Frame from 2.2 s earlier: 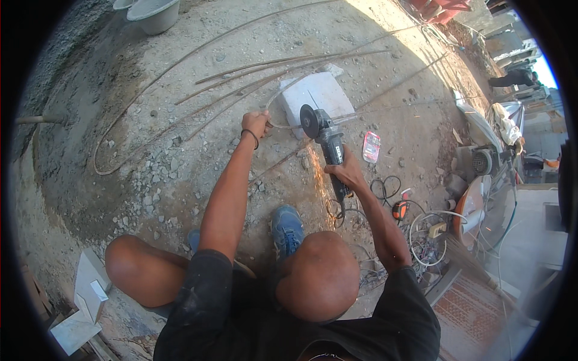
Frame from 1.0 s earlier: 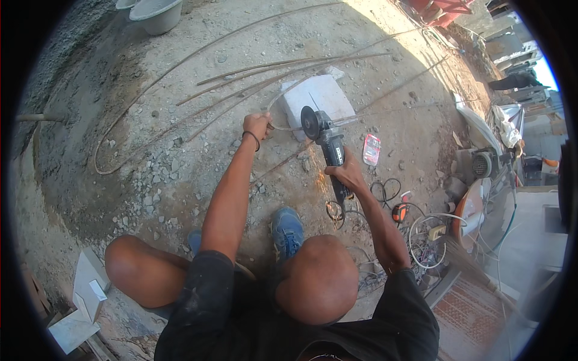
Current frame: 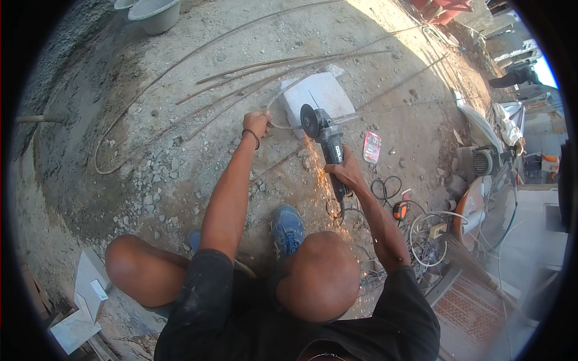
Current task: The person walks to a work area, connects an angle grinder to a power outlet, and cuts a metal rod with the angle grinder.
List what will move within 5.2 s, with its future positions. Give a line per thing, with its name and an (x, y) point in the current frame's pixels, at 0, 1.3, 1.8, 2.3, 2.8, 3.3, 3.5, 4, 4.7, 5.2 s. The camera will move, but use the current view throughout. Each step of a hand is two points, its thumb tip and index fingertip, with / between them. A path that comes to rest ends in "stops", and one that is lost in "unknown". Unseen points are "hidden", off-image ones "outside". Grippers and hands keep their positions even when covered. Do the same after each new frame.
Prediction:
black angle grinder: (330, 142) (321, 102) stops
right hand: (328, 167)/(337, 151) (326, 123)/(329, 106) (321, 122)/(327, 108) (320, 121)/(327, 104) (320, 122)/(326, 107) (320, 122)/(325, 107) (320, 122)/(324, 108) stops

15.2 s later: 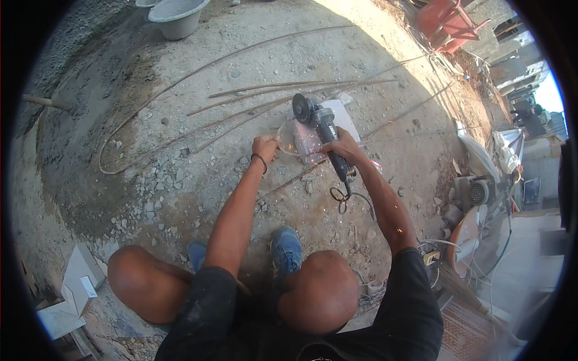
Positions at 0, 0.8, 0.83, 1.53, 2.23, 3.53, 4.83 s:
black angle grinder: (325, 126) (326, 126) (326, 126) (324, 126) (326, 126) (324, 126) (412, 199)
U-shaped bent metal rod: (277, 138) (277, 138) (278, 137) (277, 137) (278, 137) (276, 138) (221, 147)
left hand: (279, 137)/(281, 142) (279, 137)/(281, 142) (279, 137)/(281, 142) (278, 136)/(281, 142) (278, 136)/(281, 142) (277, 137)/(280, 144) (343, 166)/(342, 159)
right hand: (325, 148)/(329, 136) (326, 148)/(330, 135) (326, 148)/(330, 135) (327, 148)/(330, 134) (326, 149)/(329, 134) (324, 148)/(328, 134) (401, 206)/(397, 206)

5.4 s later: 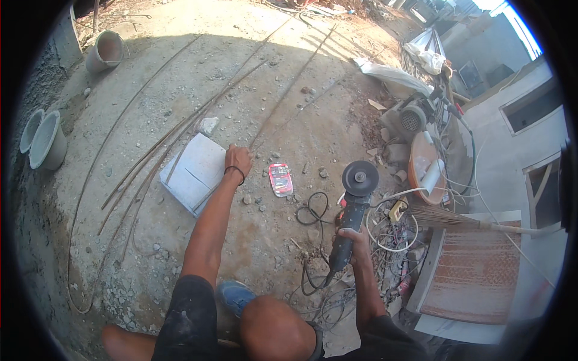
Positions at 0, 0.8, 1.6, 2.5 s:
black angle grinder: (353, 215) (301, 205) (302, 210) (272, 203)
long straight metal rod: (284, 123) (213, 157) (206, 169) (229, 155)
left hand: (250, 157)/(246, 157) (107, 267)/(106, 267) (153, 242)/(146, 228) (278, 262)/(276, 240)
right hand: (342, 232)/(345, 224) (293, 228)/(299, 211) (290, 225)/(297, 212) (264, 231)/(302, 195)

